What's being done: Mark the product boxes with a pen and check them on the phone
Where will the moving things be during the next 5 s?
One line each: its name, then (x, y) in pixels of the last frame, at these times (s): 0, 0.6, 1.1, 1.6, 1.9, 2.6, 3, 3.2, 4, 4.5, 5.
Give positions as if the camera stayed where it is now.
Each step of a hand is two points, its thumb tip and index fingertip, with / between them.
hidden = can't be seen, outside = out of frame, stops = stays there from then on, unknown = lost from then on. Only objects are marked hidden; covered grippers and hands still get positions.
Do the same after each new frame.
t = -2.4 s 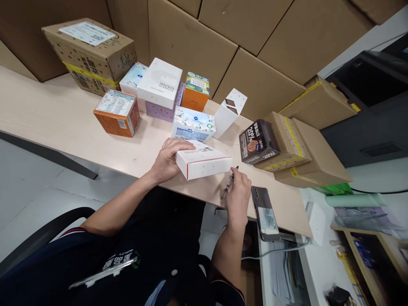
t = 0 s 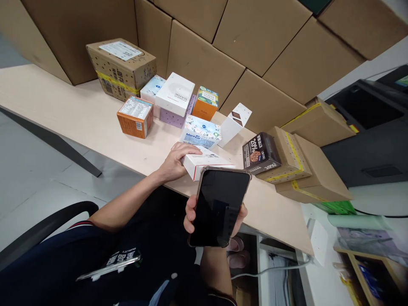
white flat box with red trim: (205, 161) (205, 160) (206, 161) (208, 165) (209, 168) (193, 142) (197, 140) stops
smartphone: (219, 208) (217, 204) (224, 206) (257, 219) (263, 211) (262, 211) (269, 222) stops
dark brown 20% snack box: (261, 154) (261, 154) (261, 154) (261, 154) (261, 154) (261, 154) (261, 154) (261, 151) (261, 147) (210, 167) (210, 171)
left hand: (199, 164)/(201, 156) (200, 164)/(201, 156) (200, 165)/(200, 156) (200, 165)/(201, 157) (198, 167)/(202, 159) (189, 141)/(209, 137) (201, 150)/(207, 146) (199, 165)/(205, 166) (185, 153)/(190, 145) (183, 151)/(191, 148) (193, 160)/(193, 149)
right hand: (244, 199)/(197, 195) (241, 197)/(195, 185) (247, 200)/(207, 191) (264, 216)/(257, 198) (255, 213)/(273, 209) (258, 211)/(267, 205) (268, 173)/(281, 167) (260, 157)/(273, 157) (257, 180)/(278, 167) (229, 182)/(238, 164) (234, 177)/(234, 167)

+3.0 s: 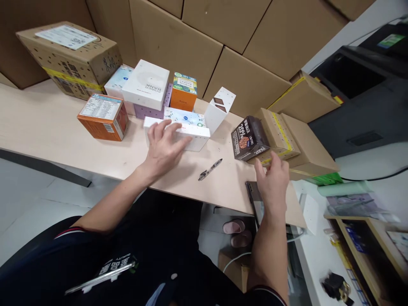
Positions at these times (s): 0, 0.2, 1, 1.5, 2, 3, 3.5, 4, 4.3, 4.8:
dark brown 20% snack box: (249, 139) (247, 137) (242, 134) (193, 163) (195, 167) (193, 167) (196, 169) stops
left hand: (184, 145)/(190, 140) (184, 162)/(191, 161) (164, 152)/(166, 144) (161, 151)/(172, 145) (176, 159)/(175, 146) (175, 160)/(174, 146) (176, 162)/(176, 145) (175, 160)/(176, 145) (175, 159)/(176, 145) (170, 158)/(174, 144)
right hand: (256, 159)/(269, 150) (247, 143)/(261, 141) (244, 170)/(265, 153) (217, 176)/(224, 155) (222, 169)/(222, 158) (213, 177)/(219, 160) (214, 177)/(221, 160) (210, 186)/(223, 159) (211, 185)/(223, 158) (215, 184)/(223, 159)

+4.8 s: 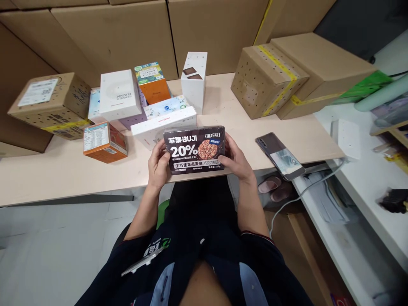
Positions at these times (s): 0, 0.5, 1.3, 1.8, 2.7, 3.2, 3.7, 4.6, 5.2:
black and clear pen: (196, 154) (196, 154) (196, 154) (196, 154) (196, 154) (237, 133) (219, 125) (225, 124) (248, 135)
dark brown 20% snack box: (194, 151) (199, 152) (199, 161) (194, 150) stops
left hand: (168, 154)/(166, 139) (171, 157)/(173, 145) (179, 171)/(170, 138) (176, 161)/(174, 154) (181, 166)/(174, 149) stops
right hand: (218, 157)/(219, 130) (223, 148)/(221, 127) (233, 151)/(215, 140) (213, 158)/(211, 148) (235, 139)/(237, 135) (242, 133)/(240, 125) (244, 120)/(225, 125) (210, 129)/(209, 137) (246, 125)/(242, 122)

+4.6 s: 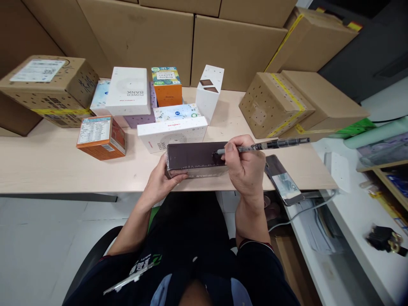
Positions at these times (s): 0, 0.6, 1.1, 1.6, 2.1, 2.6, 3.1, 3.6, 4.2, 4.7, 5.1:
black and clear pen: (263, 146) (280, 159) (231, 148) hidden hidden hidden hidden hidden hidden hidden hidden
smartphone: (283, 180) (283, 180) (283, 180) (276, 173) (275, 181) (262, 203) (208, 204) (211, 201) (207, 197) (223, 195) (259, 175)
dark brown 20% snack box: (198, 160) (200, 160) (199, 159) (198, 159) (199, 158) (200, 158) (185, 162) (186, 161) (185, 161) (193, 160) (201, 159)
right hand: (228, 143)/(223, 151) (261, 145)/(256, 141) (233, 161)/(224, 146) (265, 178)/(284, 163) (267, 186)/(285, 172) (285, 195)/(242, 186) (237, 175)/(194, 184) (245, 178)/(196, 189) (239, 174)/(193, 183) (257, 181)/(213, 175) unknown

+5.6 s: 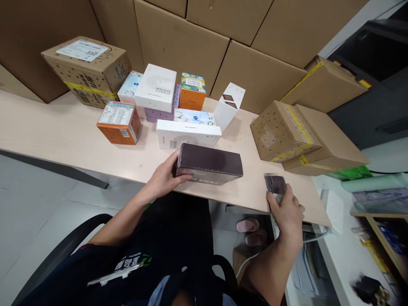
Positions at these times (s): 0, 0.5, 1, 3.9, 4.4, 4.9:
black and clear pen: hidden (235, 155) (235, 155) hidden hidden (244, 164)
smartphone: (276, 189) (283, 202) stops
dark brown 20% snack box: (209, 165) (210, 168) (277, 124) (251, 119) stops
small dotted cardboard box with yellow tape: (284, 131) (284, 131) hidden (194, 173) (193, 168) (195, 168)
right hand: (269, 192)/(287, 186) (230, 191)/(244, 159) (284, 148)/(306, 142) (260, 170)/(234, 154) (242, 161)/(230, 161) (238, 173)/(233, 175)

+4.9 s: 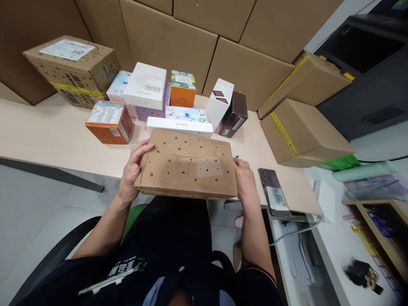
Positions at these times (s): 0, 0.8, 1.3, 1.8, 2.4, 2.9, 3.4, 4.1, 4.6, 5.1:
black and clear pen: (237, 159) (293, 218) (277, 198) (275, 189) (322, 170) (276, 137) (269, 138) (272, 139) (254, 177) hidden
small dotted cardboard box with yellow tape: (187, 164) (217, 172) (215, 160) (215, 150) (215, 148) (211, 144) (211, 144) (211, 145) (216, 149) (217, 149)
left hand: (137, 164)/(152, 147) (146, 164)/(165, 139) unknown
right hand: (231, 168)/(226, 170) (282, 192)/(274, 178) (275, 179)/(264, 171) (274, 176)/(267, 170) (309, 151)/(300, 148) (242, 132)/(236, 140) (233, 136)/(229, 143) (236, 135)/(231, 142) (251, 168)/(251, 159) (247, 169)/(244, 158)

